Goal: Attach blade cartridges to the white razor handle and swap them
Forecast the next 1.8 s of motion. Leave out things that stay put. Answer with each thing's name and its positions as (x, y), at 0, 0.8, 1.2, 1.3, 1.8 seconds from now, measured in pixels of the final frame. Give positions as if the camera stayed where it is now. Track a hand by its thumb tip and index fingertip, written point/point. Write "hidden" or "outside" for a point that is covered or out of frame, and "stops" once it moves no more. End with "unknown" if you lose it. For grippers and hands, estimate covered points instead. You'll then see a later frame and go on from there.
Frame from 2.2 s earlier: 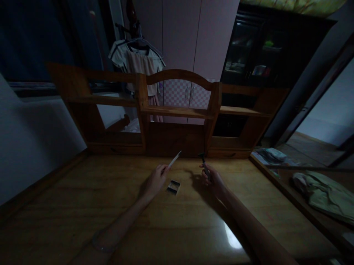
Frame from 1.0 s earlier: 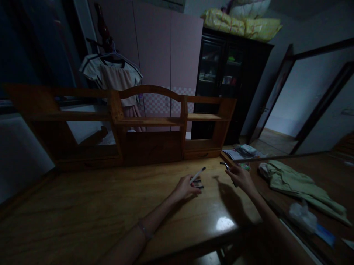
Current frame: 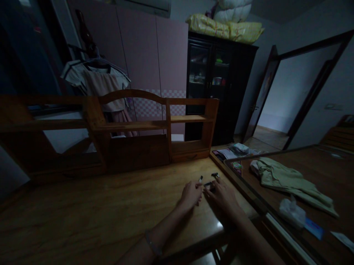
white toothbrush: (199, 183) (204, 192) stops
left hand: (201, 186)/(202, 184) (206, 190)/(207, 190) (194, 180)/(196, 179) (179, 177)/(180, 179) (124, 173)/(128, 173)
right hand: (209, 188)/(213, 185) (212, 188)/(216, 189) (222, 189)/(222, 184) (227, 192)/(225, 187) (219, 205)/(218, 201)

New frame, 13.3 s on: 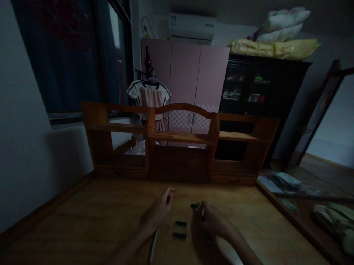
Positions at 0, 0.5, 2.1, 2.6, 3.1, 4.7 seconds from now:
black and silver razor handle: (201, 216) (200, 229) (200, 229) (200, 229) (200, 229) (193, 208)
dark razor blade cartridge: (195, 205) (194, 208) (194, 208) (194, 208) (194, 208) (182, 197)
left hand: (172, 194)/(176, 193) (176, 196)/(175, 203) (169, 205)/(166, 214) (169, 205)/(167, 214) (170, 204)/(168, 213) (182, 200)/(183, 194)
right hand: (203, 221)/(200, 213) (204, 195)/(207, 199) unknown

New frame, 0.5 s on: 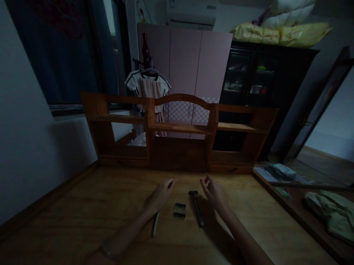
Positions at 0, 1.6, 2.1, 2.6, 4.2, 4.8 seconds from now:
black and silver razor handle: (197, 209) (197, 209) (197, 209) (197, 209) (191, 191) (192, 190)
dark razor blade cartridge: (193, 192) (193, 192) (193, 192) (193, 192) (182, 183) (181, 183)
left hand: (176, 181)/(175, 188) (170, 189)/(167, 197) (170, 189)/(168, 197) (170, 188)/(169, 196) (182, 184)/(183, 179) (176, 182)/(180, 181)

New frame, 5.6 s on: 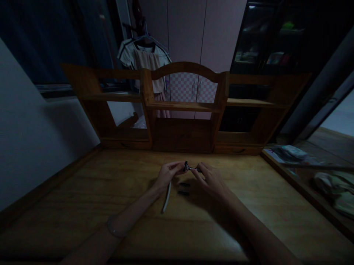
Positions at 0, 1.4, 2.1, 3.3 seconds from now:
black and silver razor handle: (196, 169) (208, 164) stops
dark razor blade cartridge: (186, 166) (185, 166) (187, 186) (184, 188)
left hand: (183, 164)/(186, 163) (184, 166)/(184, 165) (187, 183)/(187, 185) (187, 185)/(185, 177)
right hand: (194, 171)/(197, 174) (203, 162)/(207, 171) (204, 162)/(210, 173) (205, 162)/(208, 170)

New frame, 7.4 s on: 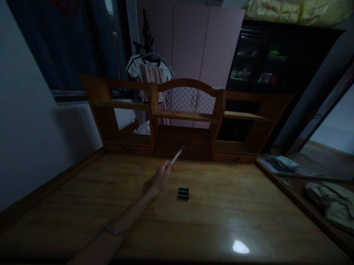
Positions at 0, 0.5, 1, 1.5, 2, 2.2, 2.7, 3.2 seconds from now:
white toothbrush: (175, 158) (173, 157) (175, 158) (183, 159) (187, 166) stops
black and silver razor handle: hidden hidden (205, 196) (209, 171) stops
left hand: (171, 163)/(173, 169) (170, 164)/(172, 169) (174, 165)/(175, 167) (179, 167)/(178, 170) (183, 172)/(180, 181) (180, 170)/(176, 180) (182, 172)/(180, 180) (183, 173)/(181, 180)

